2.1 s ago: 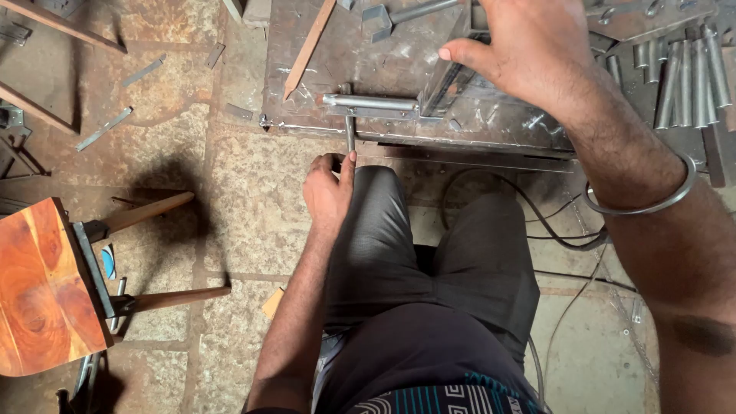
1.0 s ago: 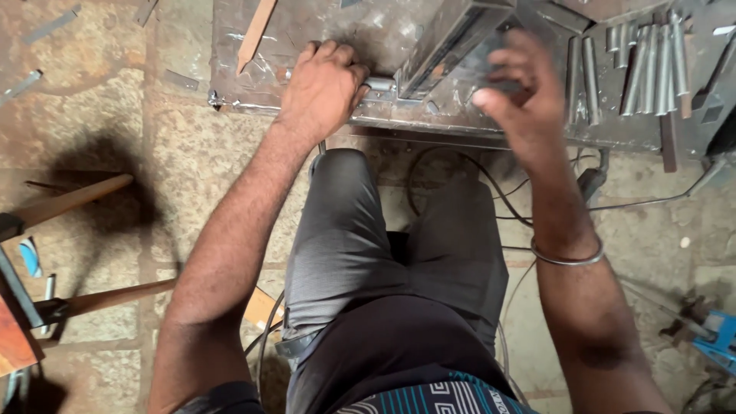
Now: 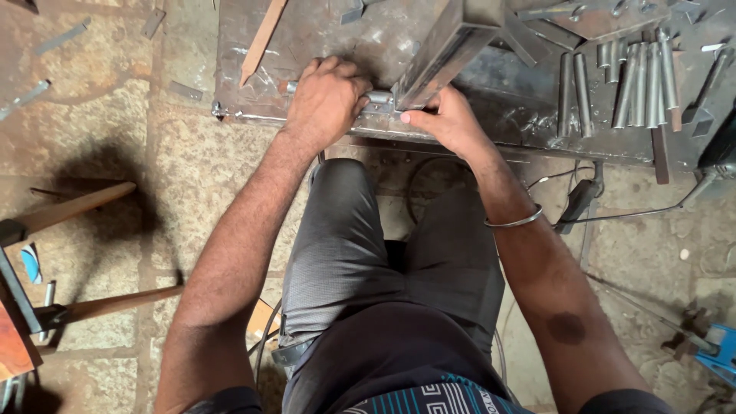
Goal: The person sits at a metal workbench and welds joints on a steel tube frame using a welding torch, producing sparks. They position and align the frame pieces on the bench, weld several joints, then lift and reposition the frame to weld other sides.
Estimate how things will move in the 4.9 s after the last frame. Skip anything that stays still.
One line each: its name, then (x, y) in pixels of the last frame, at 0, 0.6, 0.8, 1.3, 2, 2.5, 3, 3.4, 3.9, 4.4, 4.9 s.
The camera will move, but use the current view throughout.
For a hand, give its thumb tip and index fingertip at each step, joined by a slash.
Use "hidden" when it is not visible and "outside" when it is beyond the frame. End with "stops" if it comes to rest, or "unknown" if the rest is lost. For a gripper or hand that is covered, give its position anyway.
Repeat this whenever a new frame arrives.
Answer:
steel tube frame with round bar foot: (435, 64) (451, 65) stops
small flat metal tab: (442, 113) (442, 113) (442, 113) (415, 124) (377, 141) (379, 103) (376, 94) (376, 96) (375, 97) (373, 98) hidden
left hand: (365, 101)/(367, 89) (359, 94)/(358, 85) (357, 92)/(356, 86) (331, 83)/(332, 69) (372, 138)/(368, 121) (372, 109)/(366, 102) (365, 98)/(361, 90) (362, 99)/(358, 91) (363, 100)/(356, 93) (359, 102)/(359, 96) (363, 103)/(359, 98)
right hand: (404, 118)/(406, 96) (447, 149)/(458, 116) (450, 138)/(459, 114) (427, 118)/(435, 113) (377, 146)/(381, 129) (390, 151)/(403, 126) (408, 176)/(414, 156) (402, 178)/(408, 158) (418, 186)/(422, 167) (489, 198)/(495, 186) (506, 213)/(512, 200)

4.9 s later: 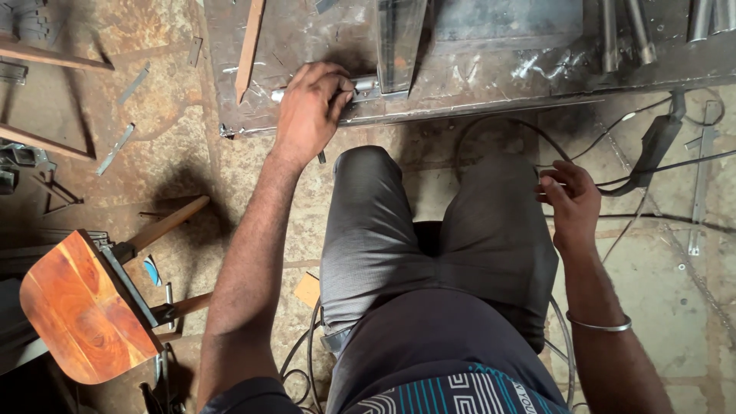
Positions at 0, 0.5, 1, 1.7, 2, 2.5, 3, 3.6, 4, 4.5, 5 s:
right hand: (546, 180)/(555, 164) (584, 171)/(594, 158) (630, 172)/(643, 163) (423, 110)/(436, 74) (398, 111)/(403, 69) (399, 111)/(405, 82) (398, 112)/(399, 81) (396, 111)/(398, 78) (396, 111)/(396, 77) (396, 110)/(396, 75) (395, 113)/(396, 69)

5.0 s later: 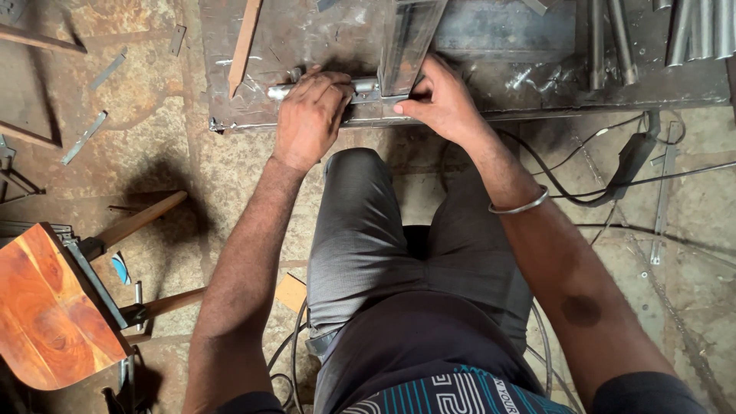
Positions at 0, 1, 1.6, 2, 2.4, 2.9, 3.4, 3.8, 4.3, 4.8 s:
steel tube frame with round bar foot: (406, 52) (424, 48) (416, 82) (412, 81) (419, 80) (440, 59) (450, 66) (457, 70) (471, 76) (471, 76)
small flat metal tab: hidden (346, 100) (302, 183) (291, 171) (302, 164) (371, 111) hidden hidden hidden hidden
left hand: (349, 98)/(348, 93) (345, 105)/(341, 102) (299, 187)/(291, 184) (289, 174)/(282, 172) (297, 168)/(290, 164) (368, 118)/(363, 109) (380, 102)/(376, 98) (381, 102)/(379, 99) (382, 104)/(380, 101) (379, 109)/(377, 105)
right hand: (397, 109)/(400, 65) (494, 165)/(505, 144) (425, 135)/(435, 80) (423, 135)/(430, 87) (420, 135)/(431, 91) (434, 126)/(435, 109) (428, 114)/(434, 75) (427, 116)/(436, 73) (436, 123)/(448, 64) (642, 197)/(663, 186)

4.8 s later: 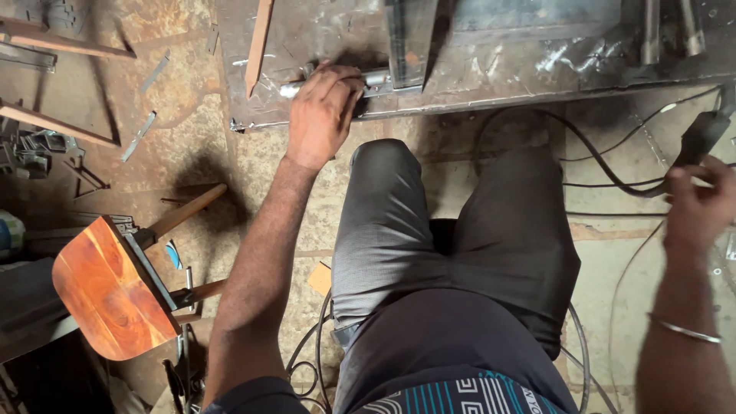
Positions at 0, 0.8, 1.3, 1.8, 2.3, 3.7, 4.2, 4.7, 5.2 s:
MIG welding torch: (701, 138) (692, 140) (674, 170) (713, 271) hidden (517, 216) (595, 169) (612, 154) (595, 147)
left hand: (359, 92)/(356, 89) (353, 97)/(349, 94) (352, 102)/(349, 98) (350, 89)/(346, 94) (366, 99)/(364, 94) (395, 196)/(400, 195) (513, 253)/(529, 262) (509, 233)/(500, 238) (488, 216)/(498, 232)
right hand: (674, 176)/(699, 162) (644, 164)/(657, 164) (638, 201)/(650, 188) (667, 276)/(676, 277) unknown

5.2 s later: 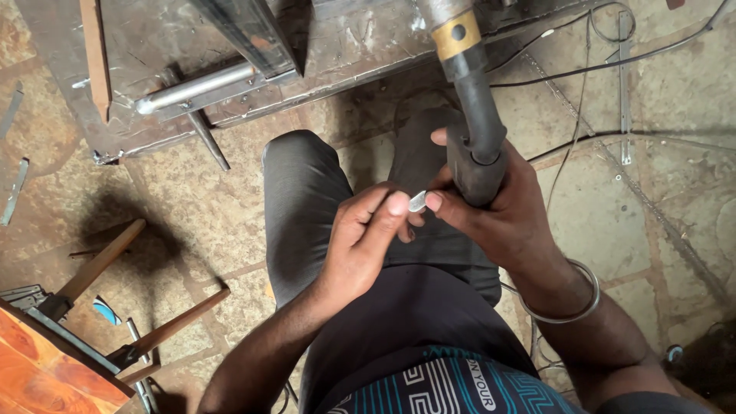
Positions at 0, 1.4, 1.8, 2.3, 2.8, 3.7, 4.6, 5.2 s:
small flat metal tab: (417, 201) (429, 207) (413, 213) (405, 204) (400, 206) (401, 220) (259, 93) (260, 88)
MIG welding torch: (476, 106) (473, 117) (456, 118) (443, 122) (419, 171) (432, 165) (450, 199) (434, 199)
left hand: (400, 199)/(418, 211) (417, 229)/(422, 221) (409, 227)/(397, 215) (395, 217)/(398, 205) (381, 206)/(396, 209) (389, 226)/(387, 213) (238, 101)/(238, 101) (244, 94)/(240, 93)
right hand: (430, 199)/(442, 138) (439, 205)/(446, 147) (427, 206)/(436, 146) (419, 205)/(431, 148) (408, 215)/(424, 160) (414, 218)/(430, 169) (457, 243)/(465, 185) (447, 242)/(453, 186)

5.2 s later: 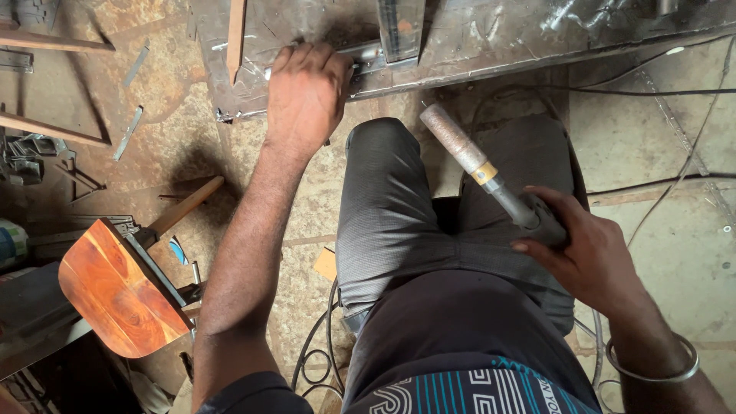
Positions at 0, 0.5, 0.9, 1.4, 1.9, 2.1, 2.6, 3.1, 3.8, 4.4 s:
MIG welding torch: (508, 201) (487, 189) (482, 191) (458, 176) (435, 134) (436, 134) (434, 134) (433, 133) (425, 124) (424, 125)
right hand: (515, 246)/(532, 191) (504, 235)/(518, 180) (500, 235)/(513, 180) (488, 216)/(506, 172) (458, 175)/(481, 152) (458, 175)/(482, 153) (458, 177)/(481, 153) (456, 173)/(479, 154) (448, 163)/(476, 150) (447, 164)/(477, 157)

